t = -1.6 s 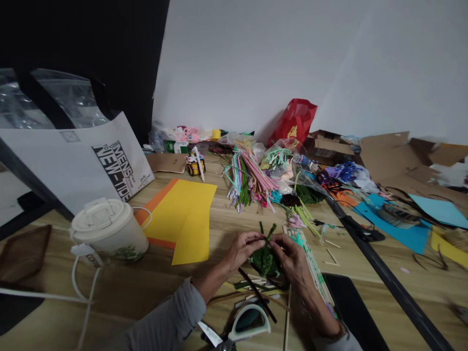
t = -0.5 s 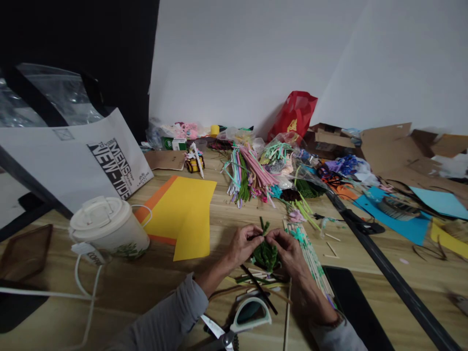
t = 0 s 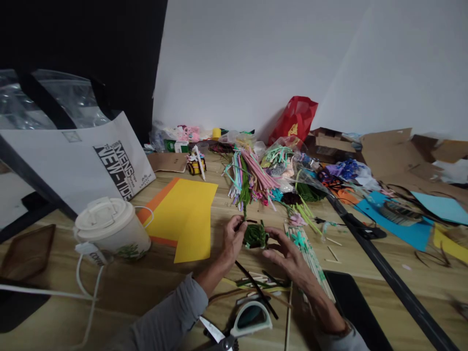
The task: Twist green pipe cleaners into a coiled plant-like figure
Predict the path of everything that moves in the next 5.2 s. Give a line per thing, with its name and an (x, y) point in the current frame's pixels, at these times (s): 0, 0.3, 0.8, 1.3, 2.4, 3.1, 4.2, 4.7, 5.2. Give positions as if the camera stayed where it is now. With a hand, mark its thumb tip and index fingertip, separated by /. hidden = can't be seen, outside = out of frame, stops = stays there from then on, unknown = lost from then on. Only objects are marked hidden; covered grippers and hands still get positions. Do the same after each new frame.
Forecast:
green coiled pipe cleaner figure: (254, 236) (256, 235) (257, 235) (257, 236) (261, 245) (262, 236) (264, 238) (262, 245) (262, 247)
left hand: (249, 222)/(248, 222) (248, 222)/(247, 221) (252, 224)/(250, 224) (252, 224)/(249, 225) (260, 230)/(260, 225) (256, 230)/(253, 233) (256, 229)/(261, 222) (259, 233)/(262, 231) (262, 238)/(264, 236)
right hand: (267, 252)/(266, 231) (264, 248)/(262, 238) (266, 245)/(268, 245) (265, 245)/(270, 251) (269, 244)/(267, 245) (271, 242)/(271, 240) (275, 241)/(275, 239) (273, 243)/(275, 237) (272, 244)/(272, 239)

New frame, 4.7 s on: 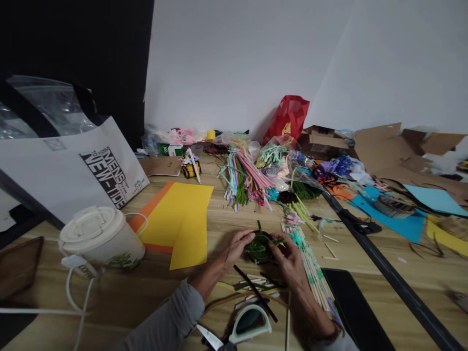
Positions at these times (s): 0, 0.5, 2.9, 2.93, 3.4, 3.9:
green coiled pipe cleaner figure: (259, 247) (258, 249) hidden hidden (276, 252) (276, 252)
white lidded drink cup: (102, 239) (102, 239) (105, 242) (106, 243) (106, 245) (111, 256)
left hand: (255, 235)/(258, 232) (258, 240)/(261, 238) (87, 234)/(59, 223) (92, 236)/(60, 225) (123, 240)/(84, 235) (134, 253)/(85, 242)

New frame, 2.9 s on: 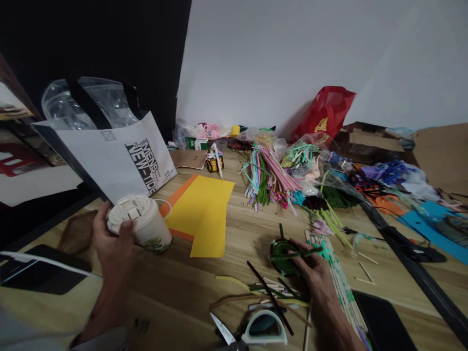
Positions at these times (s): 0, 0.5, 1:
white lidded drink cup: (141, 223) (141, 224) (145, 235)
left hand: (132, 216)/(109, 203) (154, 223)/(125, 213) (163, 236)/(126, 220)

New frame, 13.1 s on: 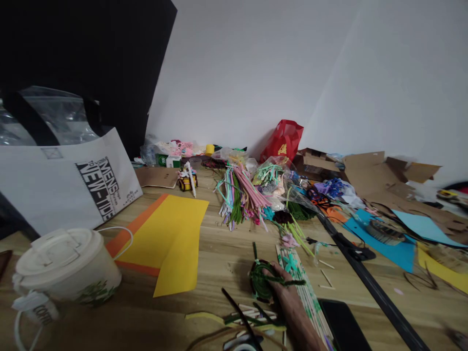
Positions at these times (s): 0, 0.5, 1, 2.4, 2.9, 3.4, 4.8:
green coiled pipe cleaner figure: (263, 279) (262, 280) (256, 283) (246, 273) (244, 268) (237, 259) hidden
bent green pipe cleaner: hidden hidden hidden hidden (263, 281) (265, 293) (256, 292)
right hand: (264, 272)/(262, 268) (263, 272)/(262, 270) (260, 277)/(261, 268) (264, 275)/(259, 268) (266, 273)/(263, 267) (274, 267)/(274, 271) (265, 321)/(258, 316)

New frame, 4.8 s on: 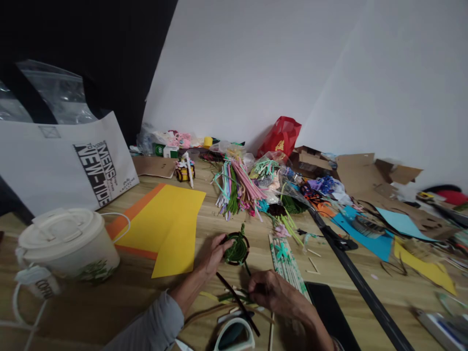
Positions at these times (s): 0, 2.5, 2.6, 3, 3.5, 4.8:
straight dark green pipe cleaner: hidden (294, 207) (295, 215) (320, 219) (292, 204) (253, 260)
right hand: (256, 298)/(251, 294) (297, 223)/(300, 229) (304, 225)/(306, 232) (357, 232)/(357, 224) (293, 226)/(285, 214) (245, 237)/(246, 239)

